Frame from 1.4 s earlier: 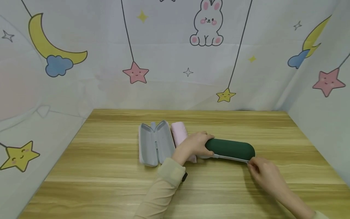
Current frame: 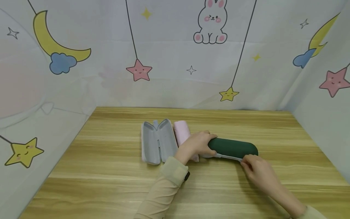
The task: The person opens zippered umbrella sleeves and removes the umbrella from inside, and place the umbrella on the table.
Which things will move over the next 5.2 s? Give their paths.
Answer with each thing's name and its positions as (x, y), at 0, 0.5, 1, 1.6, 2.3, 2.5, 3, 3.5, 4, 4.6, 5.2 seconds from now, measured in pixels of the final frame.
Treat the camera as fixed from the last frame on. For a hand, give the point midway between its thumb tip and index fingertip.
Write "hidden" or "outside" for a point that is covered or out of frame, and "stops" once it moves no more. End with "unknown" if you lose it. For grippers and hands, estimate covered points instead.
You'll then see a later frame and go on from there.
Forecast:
left hand: (213, 144) (213, 144) (213, 144) (213, 144) (213, 145) (214, 145) (215, 146) (216, 147) (216, 144) (217, 140) (221, 137)
right hand: (237, 163) (234, 163) (230, 162) (226, 162) (228, 162) (231, 163) (239, 161) (240, 154) (241, 148) (241, 144) (240, 148)

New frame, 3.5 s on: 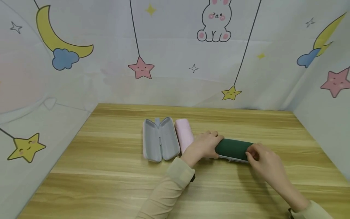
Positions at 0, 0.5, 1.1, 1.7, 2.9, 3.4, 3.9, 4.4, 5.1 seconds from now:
left hand: (218, 146) (218, 143) (219, 139) (222, 136) (234, 136) (243, 154) (249, 159) (248, 157) (249, 156)
right hand: (242, 153) (243, 147) (242, 143) (241, 147) (240, 151) (244, 148) (247, 151) stops

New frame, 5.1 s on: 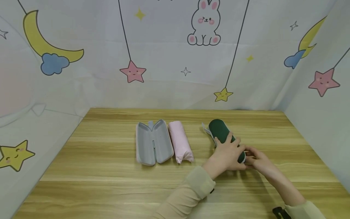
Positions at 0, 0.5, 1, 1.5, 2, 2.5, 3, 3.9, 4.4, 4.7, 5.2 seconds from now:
dark green zippered umbrella case: (227, 143) (226, 143) (225, 143) (224, 143) (223, 144) (222, 144) (221, 145) (219, 145) stops
left hand: (242, 156) (241, 156) (237, 156) (233, 157) (231, 157) (227, 158) (223, 159) (217, 160) stops
right hand: (239, 151) (237, 151) (236, 152) (235, 152) (235, 152) (234, 151) (233, 150) (229, 145) (224, 142) (222, 143) (220, 142)

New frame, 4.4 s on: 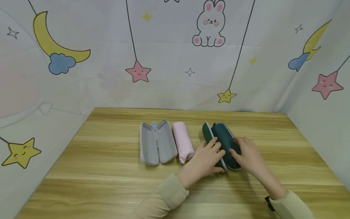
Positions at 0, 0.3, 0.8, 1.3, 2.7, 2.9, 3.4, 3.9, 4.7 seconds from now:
left hand: (220, 161) (219, 161) (218, 160) (217, 161) (213, 165) stops
right hand: (228, 143) (225, 144) (223, 143) (222, 144) (221, 143) (221, 143) (221, 144) (220, 142) (226, 138)

